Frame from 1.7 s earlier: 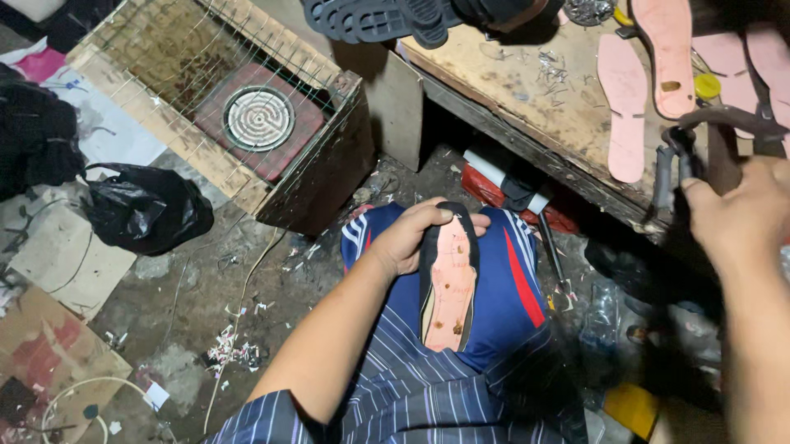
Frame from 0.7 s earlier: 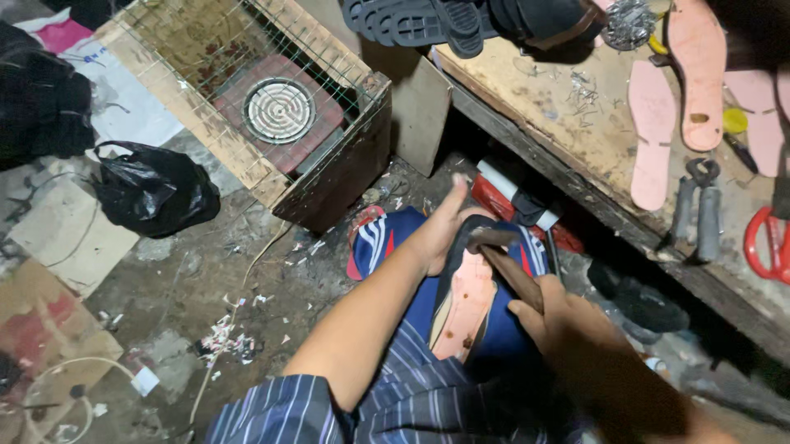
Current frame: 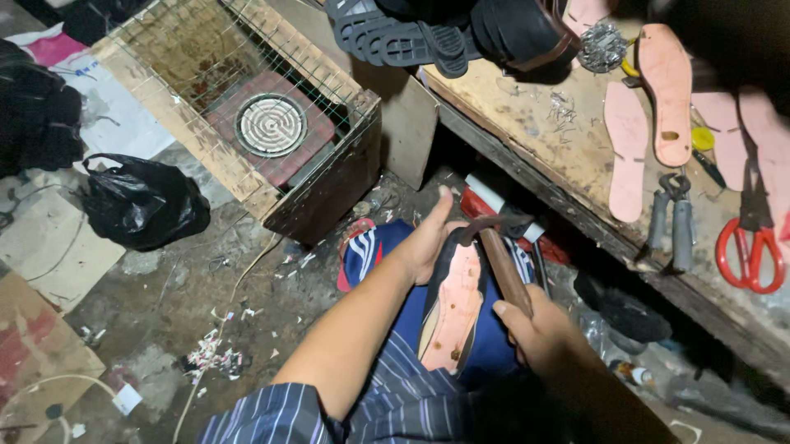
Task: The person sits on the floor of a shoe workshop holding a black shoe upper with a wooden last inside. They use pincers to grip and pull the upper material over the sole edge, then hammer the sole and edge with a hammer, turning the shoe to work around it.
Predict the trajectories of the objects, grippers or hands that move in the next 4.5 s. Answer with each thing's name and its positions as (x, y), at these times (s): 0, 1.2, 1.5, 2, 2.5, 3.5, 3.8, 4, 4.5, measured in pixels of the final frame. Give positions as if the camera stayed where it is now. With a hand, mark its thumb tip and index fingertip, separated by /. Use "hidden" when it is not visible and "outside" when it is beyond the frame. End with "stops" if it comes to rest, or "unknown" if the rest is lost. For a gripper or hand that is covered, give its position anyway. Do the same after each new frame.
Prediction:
black shoe on a wooden last: (453, 302) (440, 264) (420, 284) (386, 234) (443, 258) (435, 334) (433, 331) (423, 324) (458, 308)
wooden-handled hammer: (504, 269) (610, 306) (536, 315) (528, 384) stops
left hand: (442, 184)/(494, 231) (462, 291)/(468, 256) (443, 313)/(455, 275) (388, 244)/(375, 198) (406, 249)/(416, 216) (440, 285)/(438, 272) (433, 268)/(429, 269) (417, 263)/(414, 262) (459, 327)/(473, 258)
right hand: (507, 311)/(517, 312) (594, 345)/(628, 285) (539, 359)/(562, 298) (541, 401)/(544, 362) (517, 314)/(521, 276) (469, 277)/(466, 265) (467, 271)/(461, 262) (463, 288)/(463, 269) (528, 283)/(518, 282)

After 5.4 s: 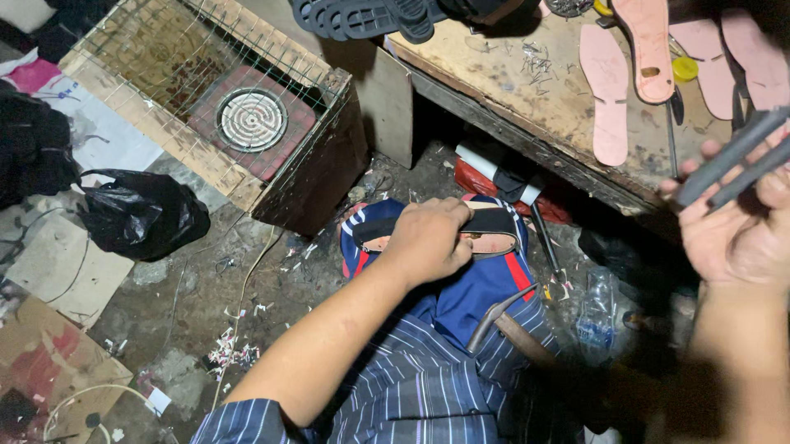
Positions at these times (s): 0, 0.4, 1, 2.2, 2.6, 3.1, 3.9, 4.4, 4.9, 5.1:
black shoe on a wooden last: (463, 231) (459, 223) (463, 228) (470, 215) (478, 219) (461, 192) (427, 234) (421, 242) (433, 233) (440, 231)
wooden-handled hammer: (521, 339) (521, 339) (521, 339) (521, 339) (521, 339) (671, 225) (722, 185) stops
gray-handled pincers: (738, 160) (527, 255) (503, 239) (492, 231) (532, 255) (693, 229) (434, 287) (419, 290) (419, 278) (426, 274)
left hand: (464, 245)/(464, 221) (471, 242)/(471, 217) (466, 229)/(459, 210) (473, 226)/(460, 206) (481, 235)/(484, 192) (426, 184)/(395, 152) (381, 268)/(389, 235) (381, 279)/(387, 244) (399, 261)/(397, 220) (409, 256)/(414, 220)
right hand: (751, 174)/(721, 151) (532, 271)/(525, 237) (500, 250)/(512, 239) (498, 252)/(511, 242) (513, 278)/(533, 255) (648, 249)/(691, 238) (427, 301)/(431, 284) (421, 307)/(433, 291) (424, 293)/(437, 284) (445, 289)/(451, 276)

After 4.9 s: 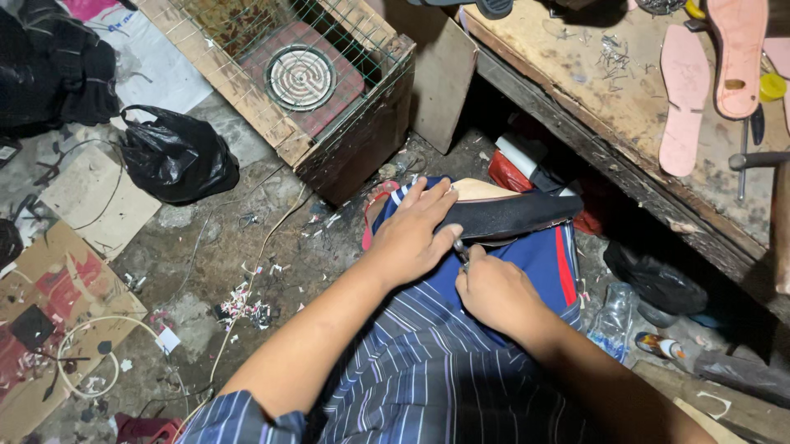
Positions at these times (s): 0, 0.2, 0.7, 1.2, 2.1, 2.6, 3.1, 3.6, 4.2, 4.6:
black shoe on a wooden last: (491, 212) (498, 211) (500, 213) (505, 214) (513, 205) (522, 201) (525, 201) (530, 205) (534, 204) (534, 216)
wooden-handled hammer: (781, 203) (781, 203) (781, 203) (781, 203) (781, 203) (781, 203) (781, 203) (781, 203) (781, 203) outside
gray-handled pincers: (464, 257) (476, 254) (552, 240) (557, 243) (555, 232) (555, 231) (556, 228) (571, 243) (553, 314) (553, 314)
left hand: (452, 235)/(455, 193) (462, 232)/(472, 196) (462, 242)/(481, 202) (466, 236)/(478, 198) (505, 227)/(498, 181) (522, 223)/(507, 185) (526, 220)/(508, 194) (537, 225)/(513, 195) (550, 216)/(511, 200) (524, 239)/(529, 194)
right hand: (466, 272)/(479, 266) (490, 271)/(497, 260) (537, 257)/(553, 253) (541, 254)/(553, 236) (543, 254)/(550, 235) (544, 256)/(553, 238) (544, 254)/(557, 238) (548, 260)/(558, 266) (643, 276)/(667, 255) (751, 227)/outside

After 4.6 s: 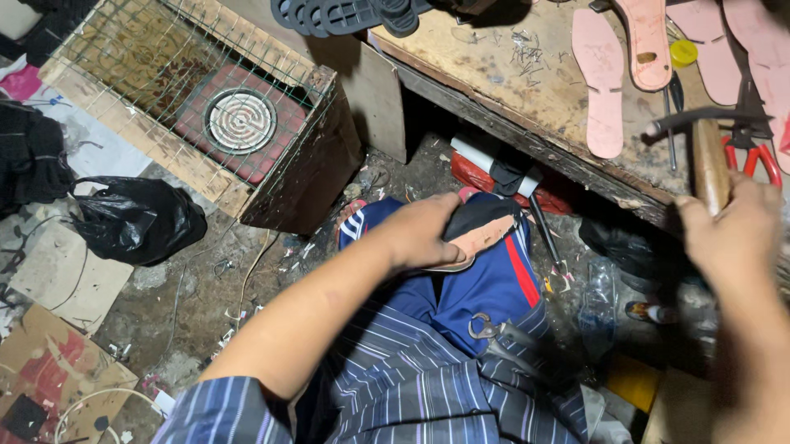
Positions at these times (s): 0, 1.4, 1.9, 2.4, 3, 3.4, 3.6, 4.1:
black shoe on a wooden last: (467, 231) (429, 247) (423, 242) (467, 231) (405, 248) (407, 249) (402, 247) (401, 245)
wooden-handled hammer: (710, 166) (458, 266) (454, 254) (723, 155) (690, 174) stops
gray-handled pincers: (506, 345) (506, 345) (506, 345) (506, 345) (485, 323) (424, 292) (421, 299) (410, 285)
left hand: (460, 256)/(459, 209) (386, 262)/(391, 234) (389, 258)/(392, 225) (491, 233)/(487, 196) (364, 273)/(347, 241) (386, 286)/(382, 240) (390, 299)/(386, 252) (386, 292)/(383, 244)
right hand: (680, 201)/(725, 185) (454, 285)/(469, 265) (460, 279)/(476, 246) (710, 188)/(748, 168) (488, 330)/(484, 309) (431, 308)/(426, 271) (432, 312)/(429, 282) (427, 315)/(425, 279)

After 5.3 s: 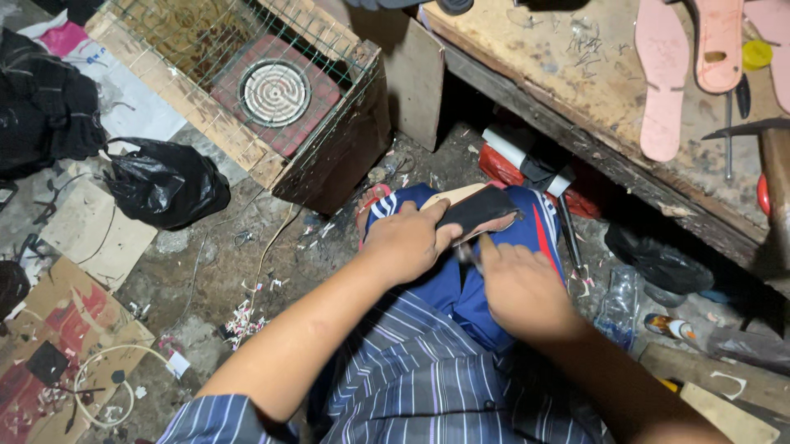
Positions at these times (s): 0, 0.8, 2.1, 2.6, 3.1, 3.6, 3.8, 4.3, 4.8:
black shoe on a wooden last: (464, 212) (477, 205) (445, 237) (427, 229) (441, 219) (448, 215) (468, 186) (404, 213) (420, 232)
wooden-handled hammer: (778, 175) (787, 167) (438, 260) (472, 247) (422, 246) (725, 186) (783, 175) (780, 195) (780, 195)
gray-handled pincers: (469, 257) (495, 332) (495, 332) (495, 332) (495, 332) (495, 332) (495, 332) (512, 358) (547, 364)
left hand: (454, 232)/(444, 202) (485, 221)/(449, 202) (419, 261)/(411, 239) (413, 258)/(403, 217) (418, 251)/(409, 211) (436, 245)/(450, 185) (455, 237)/(446, 161) (361, 179)/(429, 187) (396, 217)/(432, 204)
right hand: (493, 277)/(492, 247) (743, 171)/(789, 165) (463, 285)/(468, 263) (492, 269)/(493, 238) (469, 266)/(466, 222) (721, 215)/(747, 175) (770, 194)/outside (545, 366)/(549, 352) (558, 355)/(573, 338)

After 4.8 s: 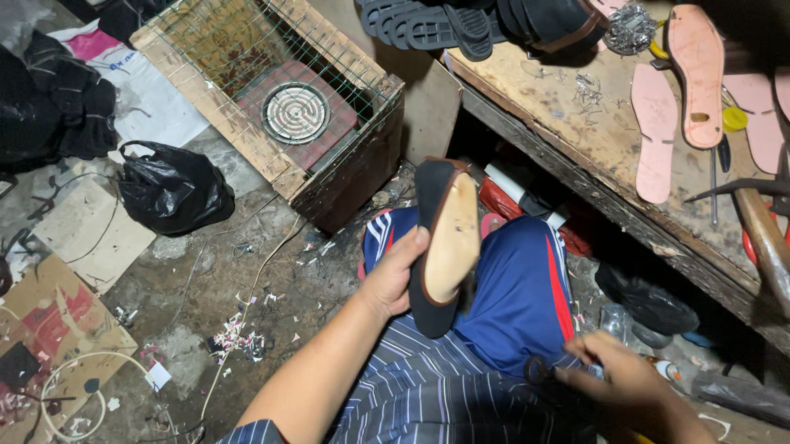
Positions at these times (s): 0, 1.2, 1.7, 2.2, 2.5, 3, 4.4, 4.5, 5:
black shoe on a wooden last: (442, 247) (217, 176) (250, 176) (266, 107) (266, 106) (255, 109) (344, 205) (350, 200) (376, 216)
gray-handled pincers: (562, 372) hidden hidden hidden hidden hidden (354, 286) (344, 282) (371, 301)
left hand: (422, 231)/(453, 223) (274, 203)/(234, 212) (275, 191)/(228, 170) (263, 129)/(239, 119) (262, 128)/(238, 118) (268, 147)/(231, 133) (311, 137)/(340, 154) (327, 144)/(351, 160) (362, 162)/(380, 174)
right hand: (560, 377)/(574, 362) (533, 341)/(542, 315) (532, 307)/(539, 302) (531, 298)/(537, 292) (536, 293)/(543, 288) (532, 300)/(539, 296) (389, 283)/(360, 274) (381, 274)/(351, 273) (407, 284)/(371, 278)

